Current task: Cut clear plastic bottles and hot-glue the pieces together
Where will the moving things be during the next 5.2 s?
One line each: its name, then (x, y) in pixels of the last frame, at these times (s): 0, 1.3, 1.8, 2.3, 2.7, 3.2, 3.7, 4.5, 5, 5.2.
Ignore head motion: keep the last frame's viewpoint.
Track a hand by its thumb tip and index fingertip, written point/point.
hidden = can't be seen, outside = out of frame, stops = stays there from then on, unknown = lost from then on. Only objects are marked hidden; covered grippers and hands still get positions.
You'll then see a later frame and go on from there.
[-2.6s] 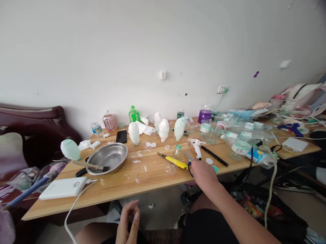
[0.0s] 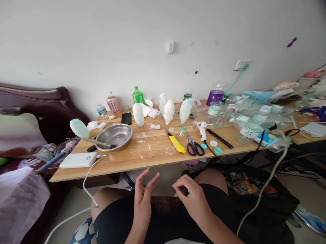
clear bottle top with green neck: (183, 134) (183, 134) (183, 134) (183, 134) (182, 131) (175, 149) (172, 156) (170, 144) (169, 149) (168, 153)
ribbed clear bottle section: (145, 152) (145, 152) (145, 152) (145, 152) (143, 150) (150, 156) (156, 163) (142, 144) stops
left hand: (149, 181)/(147, 173) (163, 180)/(173, 175) (184, 187)/(183, 173) unknown
right hand: (175, 185)/(175, 191) (168, 189)/(155, 190) (177, 177)/(166, 175) (182, 170)/(176, 171) (180, 126)/(182, 124) (183, 143)/(180, 143) (182, 147)/(181, 155) (174, 143)/(178, 145) (169, 152)/(167, 144) (166, 157)/(165, 147)

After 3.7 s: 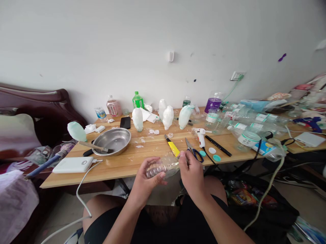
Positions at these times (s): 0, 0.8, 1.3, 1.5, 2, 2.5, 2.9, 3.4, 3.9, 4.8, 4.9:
blue-handled scissors: (193, 151) (193, 151) (193, 151) (193, 151) (193, 151) (191, 150) (197, 145) (189, 190) (190, 206) (218, 195) (221, 192)
clear bottle top with green neck: (172, 163) (170, 151) (168, 156) (167, 160) (167, 164) (146, 173) (147, 181) (152, 188) (164, 203) (183, 140) (185, 140)
ribbed clear bottle section: (155, 170) (140, 150) stops
left hand: (163, 172)/(157, 160) (146, 152)/(139, 139) (146, 151)/(146, 143) (159, 159)/(165, 154) (164, 167)/(161, 159) (155, 175)/(142, 161) (156, 183)/(144, 169) (165, 191)/(151, 175) (174, 214)/(161, 179) (191, 146)/(190, 132) (189, 134)/(187, 126)
right hand: (181, 154)/(180, 162) (174, 150)/(178, 152) (169, 159)/(167, 150) (166, 164)/(164, 153) (167, 170)/(166, 163) (193, 155)/(196, 155) (199, 154)/(202, 152) (192, 200)/(196, 200) (194, 227)/(201, 219) (208, 202)/(208, 206) (210, 198)/(210, 201)

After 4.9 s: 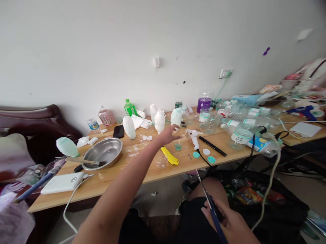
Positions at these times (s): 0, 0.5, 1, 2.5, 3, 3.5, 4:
blue-handled scissors: (210, 202) (205, 200) (195, 176) (181, 164) stops
ribbed clear bottle section: (133, 157) (133, 157) (133, 157) (133, 157) (132, 164) (141, 186) (148, 194)
clear bottle top with white cap: (150, 141) (150, 141) (147, 145) (148, 177) (158, 162) (158, 177) (161, 188)
right hand: (203, 208)/(205, 211) (201, 208)/(202, 206) (198, 184)/(203, 184) (156, 181)/(154, 161) (159, 157)/(160, 158) (155, 174)/(155, 173) (158, 175)/(161, 186)

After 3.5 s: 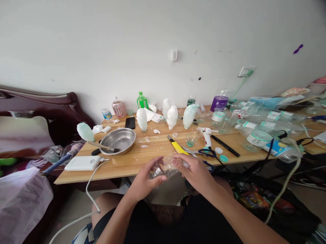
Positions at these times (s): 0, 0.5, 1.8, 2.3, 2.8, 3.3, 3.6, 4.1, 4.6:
ribbed clear bottle section: (156, 171) (163, 179) (159, 177) (162, 182) (160, 182) (157, 180) (155, 181) (157, 188) (141, 147)
clear bottle top with white cap: (173, 165) (176, 175) (176, 176) (178, 182) (176, 184) (175, 182) (173, 182) (175, 192) (188, 178)
left hand: (165, 177)/(163, 157) (174, 188)/(173, 170) (153, 164)/(163, 164) (167, 187)/(165, 175) (165, 180)/(160, 173) (163, 183)/(156, 172) (161, 183)/(155, 172) (160, 193)/(158, 177) (144, 143)/(141, 143)
right hand: (173, 160)/(171, 161) (176, 162)/(177, 173) (172, 185)/(168, 165) (175, 195)/(168, 171) (177, 183)/(171, 173) (175, 182)/(169, 171) (170, 200)/(166, 170) (172, 212)/(166, 175) (185, 186)/(184, 168)

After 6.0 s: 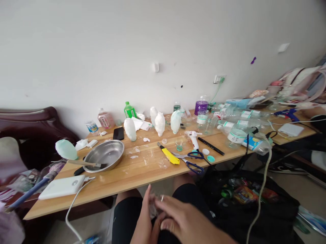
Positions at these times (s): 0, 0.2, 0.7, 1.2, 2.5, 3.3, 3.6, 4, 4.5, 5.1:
blue-handled scissors: (191, 161) (191, 161) (187, 160) (199, 187) (176, 206) (179, 212) (180, 212) (182, 210) (180, 210) (181, 208)
clear bottle top with white cap: (155, 206) (144, 197) (134, 190) (137, 196) (147, 202) (151, 204) (150, 206) (155, 210) (155, 206) (152, 204)
left hand: (160, 211)/(150, 188) (151, 198)/(140, 185) (137, 195)/(129, 178) (136, 193)/(132, 176) (156, 199)/(135, 180) (158, 204)/(144, 188) (157, 202)/(145, 186) (164, 206)/(152, 192) stops
right hand: (164, 217)/(158, 198) (189, 169)/(185, 160) (198, 164)/(191, 156) (202, 203)/(203, 187) (184, 221)/(187, 215) (189, 223)/(190, 223) (189, 219)/(193, 222) (184, 220)/(188, 216) (185, 226)/(191, 221) (185, 216)/(194, 218)

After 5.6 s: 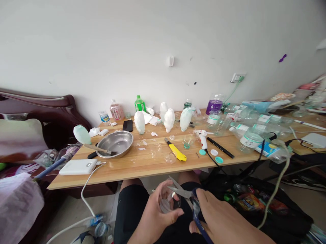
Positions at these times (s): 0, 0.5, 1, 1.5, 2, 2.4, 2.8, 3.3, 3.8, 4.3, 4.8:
blue-handled scissors: (190, 199) (189, 198) (193, 201) (192, 203) (190, 201) (189, 200) (190, 201) (189, 201) (189, 208) (189, 207) (195, 201)
clear bottle top with white cap: (168, 199) (161, 196) (163, 195) (163, 196) (167, 193) (159, 194) (154, 188) (161, 190) (165, 193) (166, 191) (160, 185)
left hand: (183, 212)/(173, 183) (179, 208)/(169, 187) (172, 205)/(165, 183) (177, 209)/(163, 183) (172, 204)/(165, 179) (169, 197)/(159, 183) (161, 191)/(151, 176) (162, 195)/(156, 173) (162, 196)/(160, 175) (165, 194)/(162, 176) (163, 189)/(156, 178)
right hand: (199, 220)/(197, 208) (188, 210)/(199, 211) (202, 220)/(200, 211) (189, 218)/(202, 216) (194, 223)/(197, 211) (191, 220)/(199, 215) (201, 230)/(196, 215) (197, 220)/(195, 202) (190, 229)/(205, 223) (187, 215)/(205, 225) (201, 226)/(203, 215)

